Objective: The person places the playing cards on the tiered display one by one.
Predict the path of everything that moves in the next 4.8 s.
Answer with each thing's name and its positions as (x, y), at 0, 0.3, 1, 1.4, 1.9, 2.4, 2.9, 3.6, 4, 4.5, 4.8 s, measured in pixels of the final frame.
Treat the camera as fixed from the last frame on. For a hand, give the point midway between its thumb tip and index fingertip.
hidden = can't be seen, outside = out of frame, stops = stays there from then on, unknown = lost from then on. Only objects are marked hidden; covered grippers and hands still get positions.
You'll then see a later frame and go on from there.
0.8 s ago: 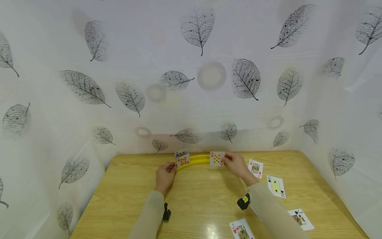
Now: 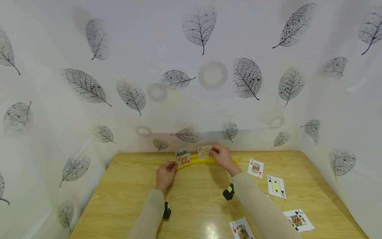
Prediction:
right hand: (209, 152) (207, 152) (202, 151) (202, 152) (203, 152) (203, 152) (203, 154) (211, 150) (223, 150) (241, 152) (250, 155)

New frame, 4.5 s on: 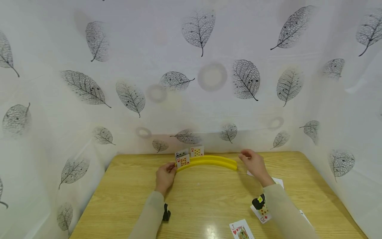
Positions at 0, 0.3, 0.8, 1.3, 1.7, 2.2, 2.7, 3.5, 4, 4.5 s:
jack of diamonds playing card: (249, 173) (249, 173) (249, 173) (249, 173) (255, 169) (256, 169) (256, 168) (255, 166) (252, 158) (240, 154)
right hand: (240, 153) (249, 156) (258, 160) (259, 166) (259, 168) (259, 169) (260, 167) (261, 161) (258, 155) (246, 152)

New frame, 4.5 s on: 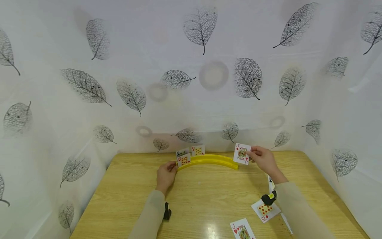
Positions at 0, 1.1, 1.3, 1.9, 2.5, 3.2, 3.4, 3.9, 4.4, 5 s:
jack of diamonds playing card: (242, 154) (223, 156) (221, 156) (211, 157) (204, 156) (200, 156) stops
right hand: (248, 152) (229, 153) (226, 154) (216, 154) (208, 154) (205, 154) stops

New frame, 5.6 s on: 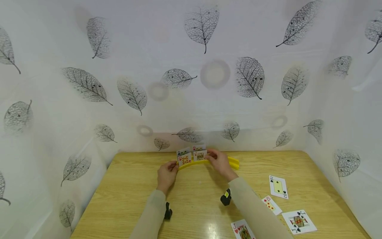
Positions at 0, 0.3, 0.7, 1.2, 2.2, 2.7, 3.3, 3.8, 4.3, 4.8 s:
right hand: (206, 154) (209, 155) (222, 155) (249, 158) (289, 174) (282, 180) (281, 182) stops

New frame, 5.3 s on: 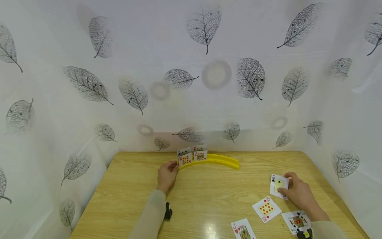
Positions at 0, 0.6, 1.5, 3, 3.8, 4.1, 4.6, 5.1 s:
ten of spades playing card: (279, 186) (274, 180) (256, 168) (228, 155) (218, 150) stops
right hand: (282, 182) (281, 175) (262, 167) (233, 154) (222, 147) stops

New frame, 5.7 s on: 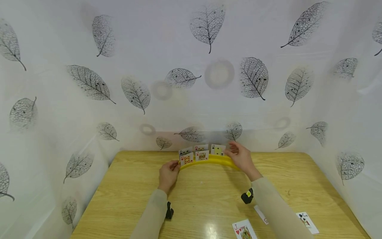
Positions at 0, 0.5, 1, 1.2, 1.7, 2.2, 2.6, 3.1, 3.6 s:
right hand: (227, 147) (233, 156) (239, 176) (240, 185) (243, 209) (245, 224) (245, 227) stops

